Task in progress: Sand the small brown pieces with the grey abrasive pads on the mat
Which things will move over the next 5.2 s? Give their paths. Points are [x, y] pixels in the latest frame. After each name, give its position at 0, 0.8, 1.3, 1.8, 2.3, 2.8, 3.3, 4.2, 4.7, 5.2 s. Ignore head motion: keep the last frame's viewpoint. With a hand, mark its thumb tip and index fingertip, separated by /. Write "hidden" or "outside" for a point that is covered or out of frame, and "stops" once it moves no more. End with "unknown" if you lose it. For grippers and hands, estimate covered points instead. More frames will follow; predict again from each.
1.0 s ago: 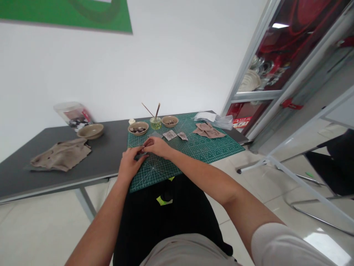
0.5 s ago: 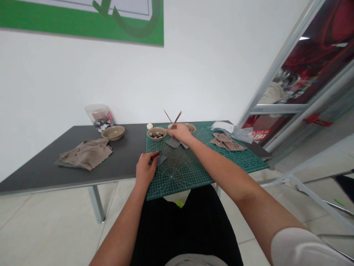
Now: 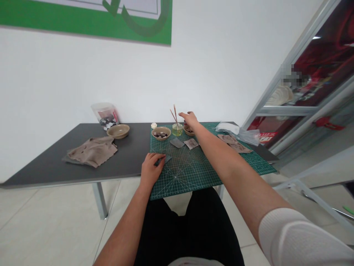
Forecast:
wooden-handled brush: [175, 114] [176, 117] [182, 116] [187, 112] [203, 126] [184, 149] stops
right hand: [179, 113]/[185, 113] [175, 118]/[174, 117] [181, 115]/[181, 115] [184, 111]/[185, 113] [200, 125]/[199, 126] [192, 145]/[191, 145] [190, 146]/[189, 147] [190, 147]/[191, 147] [193, 146]/[190, 148] [192, 145]/[191, 148]

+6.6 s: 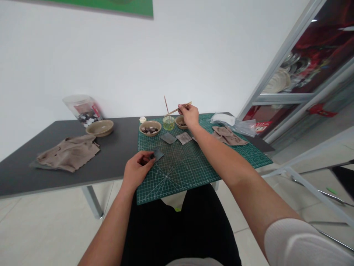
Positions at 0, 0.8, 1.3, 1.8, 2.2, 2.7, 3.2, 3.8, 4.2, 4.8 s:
wooden-handled brush: [179, 109] [182, 102] [182, 103] [174, 110] stops
small brown piece: [147, 158] [147, 159] [147, 159] [147, 159] [147, 159] [148, 155] [182, 125] hidden hidden hidden
right hand: [179, 104]/[179, 107] [181, 95]/[182, 100] [180, 97]/[181, 102] [171, 109]/[173, 111] [172, 118]/[174, 114] unknown

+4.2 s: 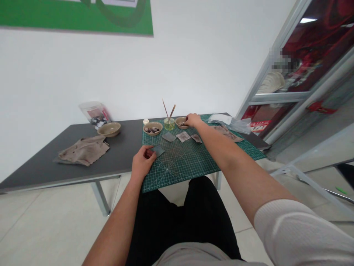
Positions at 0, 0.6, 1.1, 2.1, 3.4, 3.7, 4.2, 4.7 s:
worn grey-brown abrasive pad: [196, 138] [196, 138] hidden hidden [195, 138] [192, 138] [197, 134] [188, 144]
left hand: [156, 152]/[154, 148] [156, 153]/[154, 149] [156, 153]/[155, 149] [152, 157]/[156, 149] [169, 152]/[169, 151] stops
right hand: [184, 124]/[187, 121] [186, 124]/[188, 118] [161, 124]/[161, 124] [151, 133]/[151, 130] [190, 142]/[192, 137] [192, 140]/[194, 137] [199, 136]/[200, 136] [185, 146]/[186, 142]

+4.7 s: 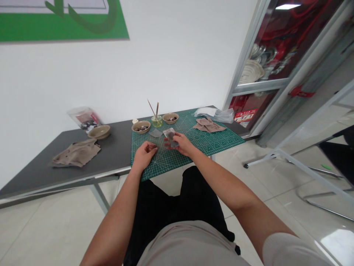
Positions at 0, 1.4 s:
worn grey-brown abrasive pad: [172, 137] [157, 144]
right hand: [169, 139]/[170, 137] [151, 148]/[155, 149]

